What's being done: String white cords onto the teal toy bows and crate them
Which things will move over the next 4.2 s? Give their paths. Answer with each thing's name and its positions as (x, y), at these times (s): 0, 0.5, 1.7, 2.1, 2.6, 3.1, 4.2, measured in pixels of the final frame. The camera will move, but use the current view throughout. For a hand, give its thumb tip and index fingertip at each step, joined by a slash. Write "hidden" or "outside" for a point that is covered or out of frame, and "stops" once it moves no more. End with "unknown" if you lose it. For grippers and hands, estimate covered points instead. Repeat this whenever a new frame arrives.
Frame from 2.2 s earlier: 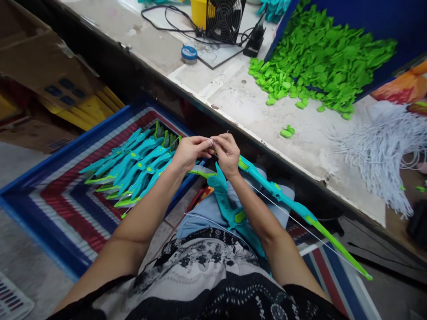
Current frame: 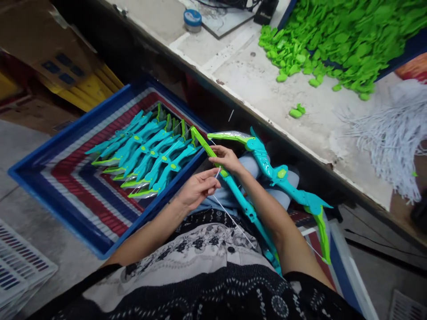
white cord: (231, 216) (214, 200) (219, 195) (215, 194) (216, 182) (231, 191) (235, 191)
left hand: (216, 178)/(218, 174) (193, 139)/(194, 141) (200, 134)/(197, 127) (199, 133)/(198, 128) (199, 135)/(202, 134) (196, 117)/(193, 117) (205, 124)/(202, 123)
right hand: (210, 160)/(207, 148) (211, 160)/(210, 149) (209, 161)/(207, 149) (202, 130)/(199, 124) (227, 97)/(227, 101) (196, 128)/(196, 133) (204, 119)/(201, 124)

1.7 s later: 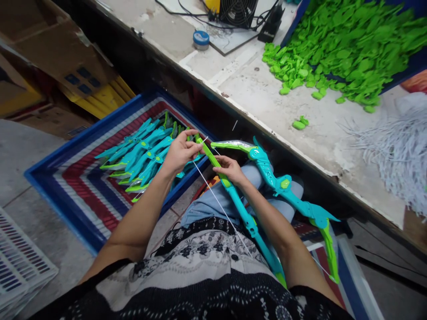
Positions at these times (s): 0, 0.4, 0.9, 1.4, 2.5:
white cord: (222, 207) (218, 205) (219, 193) (234, 204) (238, 205)
left hand: (205, 145)/(202, 138) (204, 144)/(203, 139) (204, 145)/(207, 144) (201, 129)/(199, 129) (210, 136)/(207, 135)
right hand: (213, 170)/(211, 158) (207, 140)/(205, 135) (232, 110)/(231, 114) (201, 139)/(201, 144) (209, 132)/(206, 136)

